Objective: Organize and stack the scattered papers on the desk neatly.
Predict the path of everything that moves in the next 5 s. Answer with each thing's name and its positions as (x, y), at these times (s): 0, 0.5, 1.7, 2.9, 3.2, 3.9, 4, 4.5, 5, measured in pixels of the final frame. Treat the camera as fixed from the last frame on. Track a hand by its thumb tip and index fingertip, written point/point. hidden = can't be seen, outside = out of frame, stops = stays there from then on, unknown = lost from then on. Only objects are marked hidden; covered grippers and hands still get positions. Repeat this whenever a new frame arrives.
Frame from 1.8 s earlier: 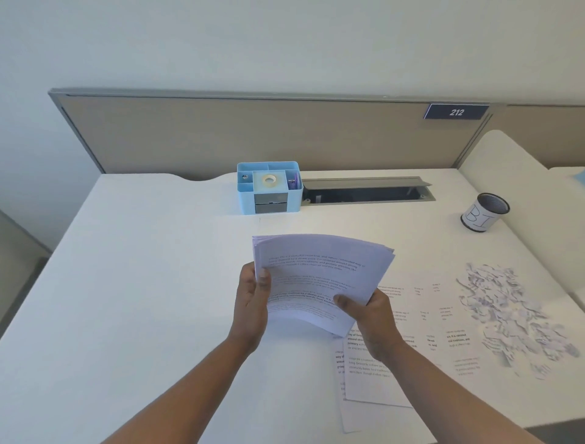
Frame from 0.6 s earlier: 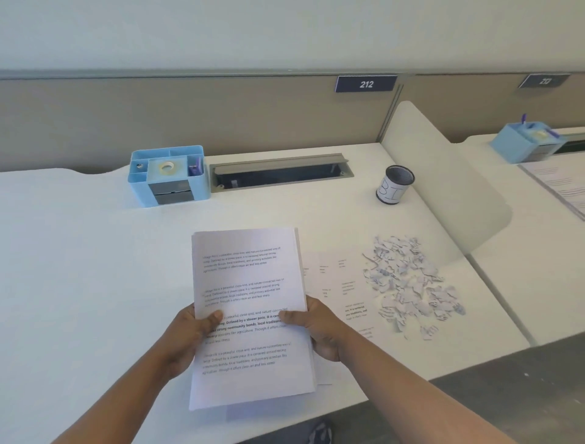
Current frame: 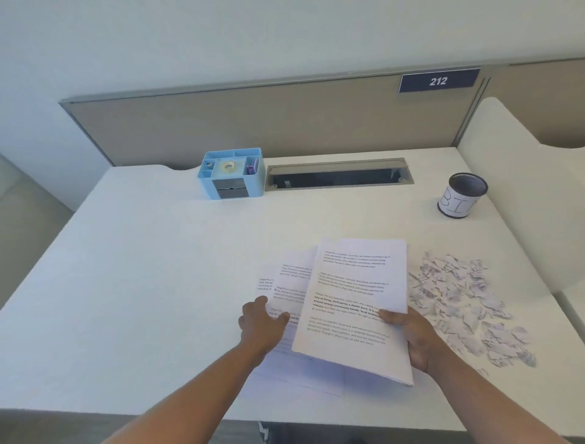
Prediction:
stack of printed papers: (356, 307) (353, 303) (348, 308) (364, 299) (315, 303) (260, 247) (236, 243) (185, 244) (194, 247)
printed paper sheet: (292, 298) (293, 288) (257, 308) (302, 308) hidden hidden hidden hidden hidden
left hand: (285, 311)/(265, 298) (284, 318)/(276, 317) (228, 288)/(235, 290) (266, 302)/(270, 295) (277, 299)/(278, 290) (219, 260)/(216, 244) (201, 258)/(196, 241) (148, 253)/(139, 235) (157, 260)/(166, 246)
right hand: (375, 320)/(372, 305) (372, 317)/(368, 305) (370, 319)/(365, 307) (360, 296)/(353, 289) (349, 286)/(336, 285) (285, 265)/(280, 256) (266, 262)/(260, 253) (223, 259)/(215, 249) (221, 268)/(212, 255)

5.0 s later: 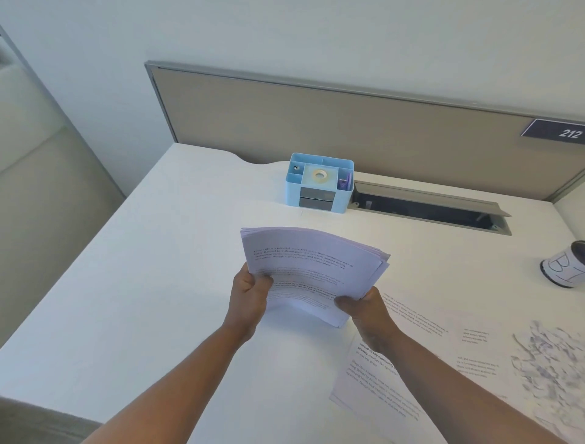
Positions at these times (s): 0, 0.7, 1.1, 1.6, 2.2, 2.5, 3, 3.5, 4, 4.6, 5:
stack of printed papers: (309, 273) (312, 275) (333, 302) (369, 337) (368, 348) (367, 347) (367, 349) (346, 342) (349, 350) stops
printed paper sheet: (393, 362) (393, 362) (393, 362) (393, 362) (442, 371) (456, 372) (449, 373) (425, 354) (431, 366) (436, 359) (454, 325)
printed paper sheet: (471, 366) (471, 366) (471, 366) (471, 366) (471, 366) (471, 366) (471, 366) (471, 366) (471, 366) (460, 403) (488, 302)
left hand: (267, 280)/(278, 265) (281, 284)/(285, 270) (308, 302)/(312, 288) (340, 327)/(346, 317) (339, 334)/(345, 325) (340, 336)/(347, 327) (341, 336)/(347, 326) (323, 338)/(329, 327) (322, 338)/(327, 330) stops
right hand: (336, 303)/(326, 285) (329, 297)/(327, 282) (362, 313)/(358, 303) (445, 362)/(453, 358) (450, 388)/(448, 380) (498, 384)/(497, 377) (483, 378)/(486, 372) (447, 357)/(448, 358) (446, 369)/(453, 367) (453, 363)/(471, 377) (494, 321)/(490, 321)

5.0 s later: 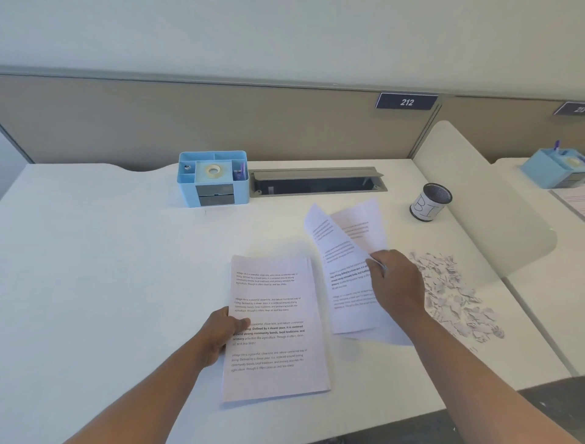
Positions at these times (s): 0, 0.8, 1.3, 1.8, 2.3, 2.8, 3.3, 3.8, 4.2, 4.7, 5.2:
stack of printed papers: (275, 325) (240, 330) (272, 331) (276, 328) (279, 328) (271, 329) (278, 327) (279, 325) (271, 278) (257, 265) (255, 272)
printed paper sheet: (346, 273) (300, 305) (282, 326) (283, 325) (285, 326) (272, 330) hidden hidden hidden hidden hidden
printed paper sheet: (373, 247) (325, 377) (337, 336) (365, 298) (379, 269) (310, 319) (288, 325) (285, 325) hidden hidden hidden
left hand: (248, 326)/(249, 317) (241, 299)/(254, 311) (250, 309)/(251, 312) (250, 310)/(251, 312) (250, 311)/(251, 313) (251, 308)/(252, 313) (254, 310)/(252, 313) (250, 318)/(250, 313) (237, 285)/(240, 276) (198, 262)/(211, 261) (212, 268)/(211, 257)
right hand: (373, 260)/(371, 261) (330, 298)/(333, 301) (333, 302)/(330, 309) (398, 292)/(382, 277) (410, 272)/(406, 258) (330, 313)/(317, 305) (321, 307)/(306, 301) (311, 310)/(323, 286) (292, 286)/(292, 271) (282, 287)/(279, 262) (279, 296)/(275, 277)

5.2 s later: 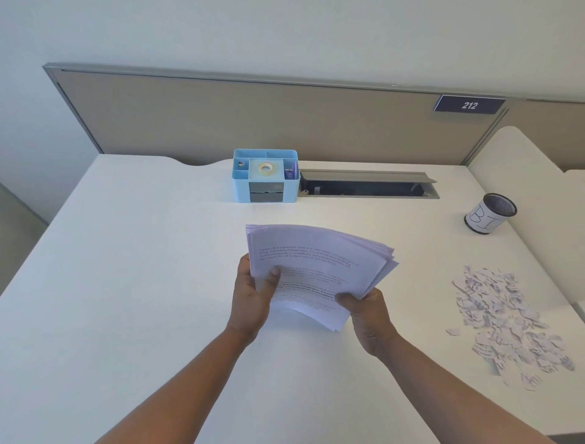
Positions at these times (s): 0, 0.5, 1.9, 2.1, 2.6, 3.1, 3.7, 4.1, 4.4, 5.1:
stack of printed papers: (314, 273) (310, 268) (309, 264) (316, 266) (317, 259) (281, 242) (221, 254) (222, 261) (217, 268) (216, 276)
left hand: (274, 265)/(272, 254) (275, 263)/(262, 250) (272, 270)/(274, 252) (276, 275)/(278, 260) (284, 272)/(293, 261) (262, 269)/(257, 253) (206, 285)/(201, 269) (157, 294)/(145, 281) (160, 318)/(154, 300) (157, 327)/(163, 304)
right hand: (335, 299)/(331, 279) (334, 286)/(333, 270) (335, 283)/(334, 261) (334, 287)/(333, 265) (336, 276)/(333, 267) (355, 274)/(345, 270) (259, 292)/(256, 276) (269, 270)/(263, 256) (271, 266)/(264, 257) (267, 276)/(259, 268)

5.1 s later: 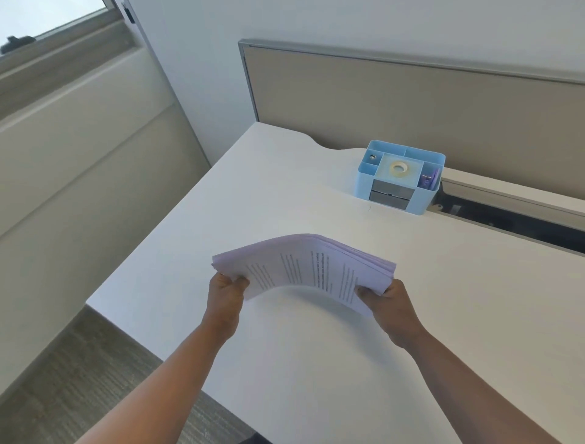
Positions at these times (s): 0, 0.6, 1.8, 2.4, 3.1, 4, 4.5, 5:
stack of printed papers: (306, 265) (303, 272) (302, 274) (305, 264) (306, 267) (306, 265) (329, 277) (349, 267)
left hand: (245, 287)/(256, 270) (241, 287)/(248, 267) (240, 291)/(251, 273) (246, 284)/(256, 263) (244, 283)/(256, 262) (264, 276)/(263, 263) (273, 258)/(272, 250) (317, 271)/(321, 263)
right hand: (356, 287)/(350, 276) (353, 295)/(349, 281) (356, 304)/(345, 290) (352, 284)/(348, 270) (356, 290)/(348, 275) (352, 291)/(349, 278) (368, 306)/(366, 288) (347, 307)/(355, 294)

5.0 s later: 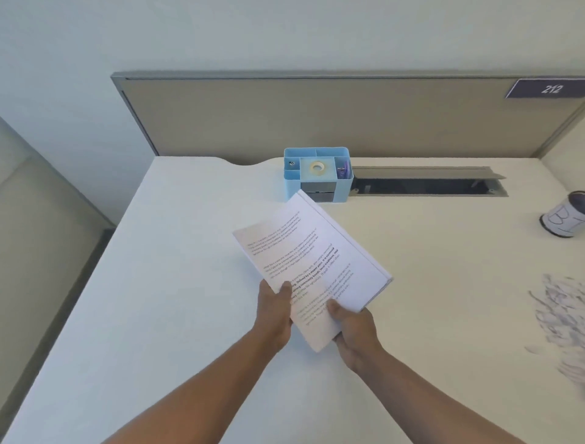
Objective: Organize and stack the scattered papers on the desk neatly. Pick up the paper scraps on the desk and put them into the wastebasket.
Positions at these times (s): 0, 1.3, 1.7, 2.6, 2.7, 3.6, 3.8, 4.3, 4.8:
bunch of torn paper scraps: (562, 300) (562, 300) (562, 300) (562, 300) (562, 300) (562, 300) (548, 295) (532, 297) (558, 278)
left hand: (287, 282)/(288, 273) (293, 261)/(283, 253) (294, 259)/(276, 252) (485, 346)/(478, 326) (504, 357)/(495, 333) (531, 269)/(521, 254) (515, 263)/(505, 248) (507, 261)/(499, 244) (507, 261)/(498, 245)
right hand: (326, 303)/(328, 288) (355, 268)/(354, 263) (355, 267)/(361, 265) (560, 352)/(557, 350) outside (582, 296)/(569, 283) (565, 293)/(551, 278) (539, 288)/(532, 285) (581, 257)/(571, 266)

